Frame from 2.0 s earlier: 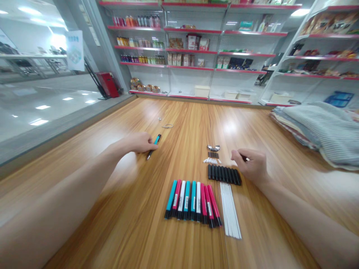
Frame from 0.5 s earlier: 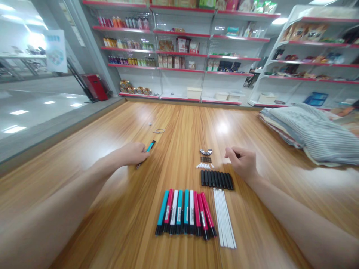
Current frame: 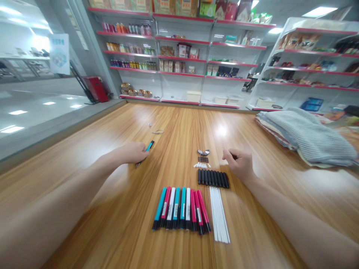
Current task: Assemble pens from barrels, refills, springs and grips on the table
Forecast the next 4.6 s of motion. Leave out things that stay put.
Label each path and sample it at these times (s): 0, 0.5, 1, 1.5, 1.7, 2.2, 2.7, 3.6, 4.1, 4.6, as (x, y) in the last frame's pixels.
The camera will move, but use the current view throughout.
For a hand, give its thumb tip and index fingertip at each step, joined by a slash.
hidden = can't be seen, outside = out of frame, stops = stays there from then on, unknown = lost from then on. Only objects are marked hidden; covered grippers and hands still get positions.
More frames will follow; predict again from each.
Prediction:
turquoise pen barrel: (159, 208) (159, 208) (158, 208) (156, 202) (154, 191) (180, 147) (183, 154) (183, 156) (182, 155) (186, 157)
white pen refill: (224, 214) (224, 214) (224, 214) (224, 214) (224, 214) (224, 214) (224, 214) (233, 220) (245, 224) (232, 180)
right hand: (225, 152)/(225, 161) (227, 154)/(226, 163) (227, 153)/(226, 162) (226, 153)/(225, 163) (225, 154)/(224, 163) (225, 147)/(224, 155) (224, 153)/(228, 156) (238, 222)/(255, 223) (246, 223)/(259, 228) (235, 182)/(236, 182)

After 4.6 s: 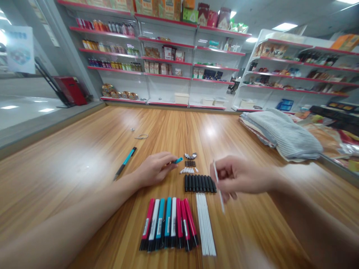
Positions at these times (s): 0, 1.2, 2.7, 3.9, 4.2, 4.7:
turquoise pen barrel: (172, 164) (174, 166) (181, 176) stops
white pen refill: (219, 186) (206, 165) (206, 185) (208, 187) (203, 201) (206, 201)
left hand: (174, 167)/(177, 165) (177, 168)/(182, 166) (181, 178)/(193, 172) (176, 183)/(193, 179) (178, 185)/(190, 183) (178, 185)/(192, 181)
right hand: (222, 187)/(223, 187) (197, 169)/(200, 170) (194, 180)/(195, 174) (193, 184)/(196, 176) (194, 188)/(189, 180) (196, 187)/(190, 183)

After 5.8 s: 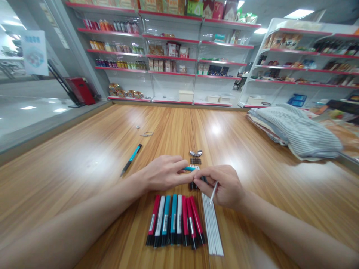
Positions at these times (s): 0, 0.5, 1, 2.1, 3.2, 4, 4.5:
turquoise pen barrel: (183, 170) (184, 169) (183, 171) (180, 170) (182, 171) (179, 163) (176, 165)
white pen refill: (214, 191) (214, 188) (214, 188) (231, 181) (218, 176) (207, 167) (201, 167)
left hand: (185, 177)/(190, 175) (185, 176)/(189, 175) (186, 178)/(189, 178) (182, 176)/(194, 173) (187, 176)/(199, 170) (184, 168)/(194, 161) (187, 168)/(186, 167)
right hand: (199, 183)/(197, 178) (200, 182)/(197, 179) (200, 182)/(198, 182) (235, 174)/(218, 180) (203, 176)/(203, 166) (207, 165)/(208, 169) (202, 165)/(205, 173)

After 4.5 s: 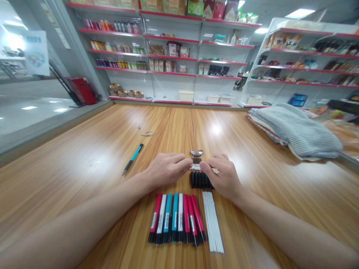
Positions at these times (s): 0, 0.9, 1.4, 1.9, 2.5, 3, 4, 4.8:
white pen refill: (202, 166) (191, 158) (189, 157) (189, 157) (190, 158) (189, 158) (191, 164) (189, 158)
left hand: (188, 168)/(187, 166) (184, 162)/(184, 162) (184, 161)/(184, 161) (184, 162)/(184, 162) (185, 162)/(184, 163) (185, 163)/(185, 163) (186, 168)/(187, 168) (184, 162)/(185, 163)

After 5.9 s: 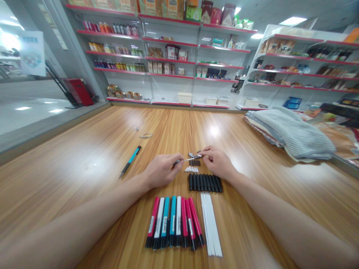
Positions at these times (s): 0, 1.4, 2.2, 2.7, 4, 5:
small metal spring: hidden hidden hidden hidden (203, 155) (198, 161)
right hand: (206, 157)/(198, 155) (210, 156)/(204, 156) (207, 155)/(202, 153) (206, 157)/(201, 151) (206, 156)/(203, 155) (202, 164)/(199, 163)

